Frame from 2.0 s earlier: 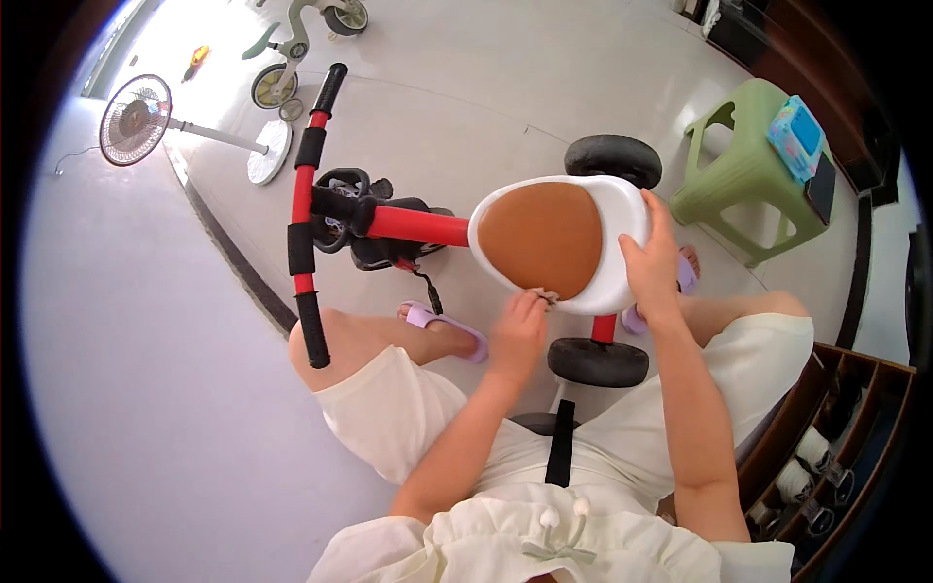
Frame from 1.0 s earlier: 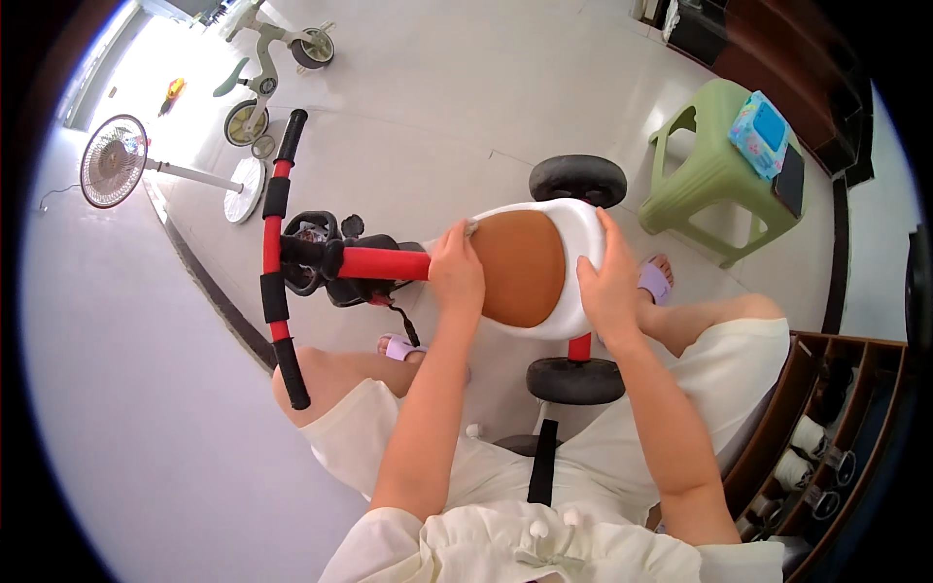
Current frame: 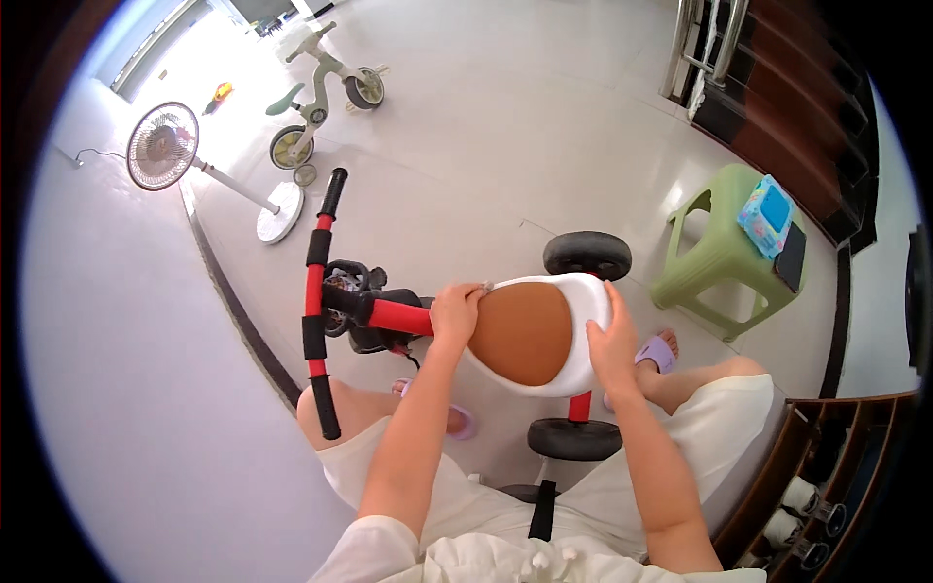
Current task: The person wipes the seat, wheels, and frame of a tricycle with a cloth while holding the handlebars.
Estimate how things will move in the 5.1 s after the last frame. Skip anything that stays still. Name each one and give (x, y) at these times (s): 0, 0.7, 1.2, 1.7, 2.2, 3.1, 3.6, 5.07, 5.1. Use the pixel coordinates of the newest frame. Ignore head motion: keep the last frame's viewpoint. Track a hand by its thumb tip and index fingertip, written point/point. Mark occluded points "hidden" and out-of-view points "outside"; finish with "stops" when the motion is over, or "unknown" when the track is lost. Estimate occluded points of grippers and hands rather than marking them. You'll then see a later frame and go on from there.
red tricycle with brown and white seat: (449, 324) (469, 333) (469, 331) (467, 329) (470, 327) (473, 330) (470, 331) (451, 337) (449, 339)
small grey-beige cloth: (484, 289) (524, 379) (577, 364) (583, 319) (580, 309) (573, 309) (568, 309) (494, 349) (495, 349)
left hand: (482, 291)/(481, 286) (554, 410)/(527, 379) (572, 394)/(574, 365) (578, 327)/(580, 318) (574, 312)/(576, 309) (495, 408)/(493, 407) (570, 319)/(567, 310) (490, 360)/(488, 350) (491, 360)/(487, 351)
right hand: (595, 323)/(609, 283) (608, 331)/(623, 291) (607, 331)/(622, 290) (601, 333)/(617, 293) (601, 329)/(617, 289) (595, 327)/(613, 287) (599, 315)/(609, 290) (578, 331)/(586, 294) (561, 340)/(563, 301)

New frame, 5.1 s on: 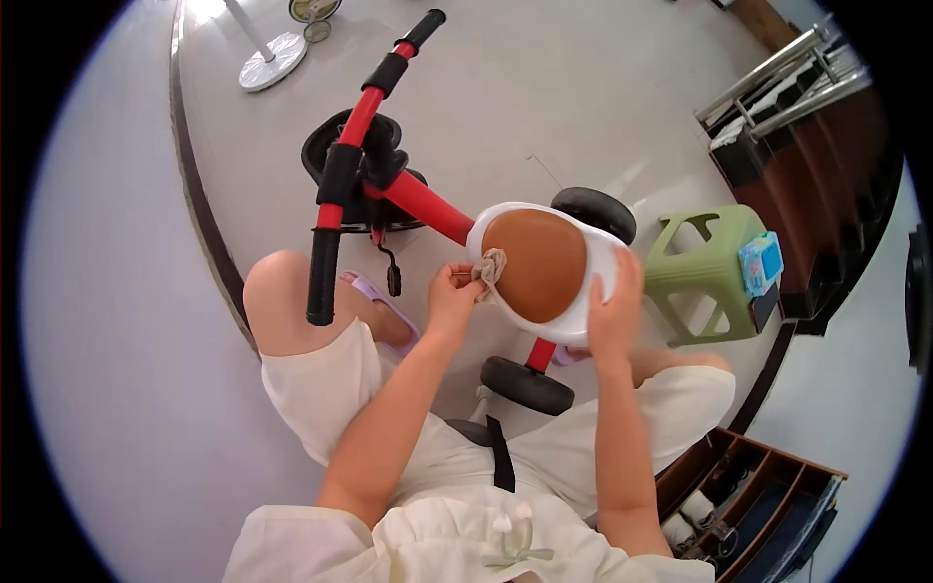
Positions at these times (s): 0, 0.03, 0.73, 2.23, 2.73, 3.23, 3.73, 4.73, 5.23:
red tricycle with brown and white seat: (478, 239) (476, 240) (476, 240) (502, 241) (516, 244) (518, 245) (532, 244) stops
small grey-beige cloth: (490, 270) (489, 269) (494, 226) (429, 203) (463, 212) (494, 221) (459, 185) hidden hidden
left hand: (483, 279)/(481, 269) (483, 279)/(480, 268) (411, 238)/(404, 197) (390, 237)/(360, 169) (453, 243)/(413, 169) (449, 241)/(411, 168) (431, 237)/(409, 163) stops
right hand: (591, 281)/(611, 249) (573, 282)/(590, 247) (495, 221)/(492, 214) (432, 203)/(440, 180) (469, 221)/(495, 195) (454, 251)/(496, 217) (444, 227)/(468, 188) (496, 250)/(502, 232) (428, 219)/(448, 173)

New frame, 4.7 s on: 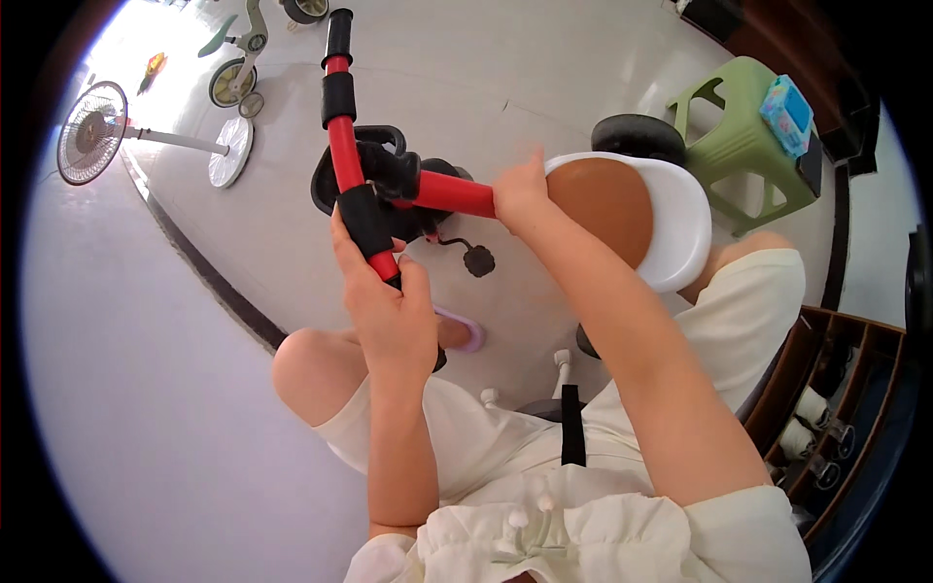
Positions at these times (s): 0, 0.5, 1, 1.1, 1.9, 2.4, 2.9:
small grey-beige cloth: hidden hidden (412, 232) (418, 223) (386, 206) (431, 231) (420, 196)
left hand: (405, 264)/(350, 207) (407, 261)/(346, 204) (399, 262)/(342, 201) (398, 262)/(341, 199) (385, 263)/(340, 198) (391, 267)/(341, 200) (397, 262)/(334, 197)
right hand: (509, 218)/(507, 197) (422, 225)/(417, 172) (420, 216)/(424, 162) (423, 218)/(427, 165) (429, 229)/(396, 206) (443, 259)/(419, 241) (443, 198)/(431, 159)

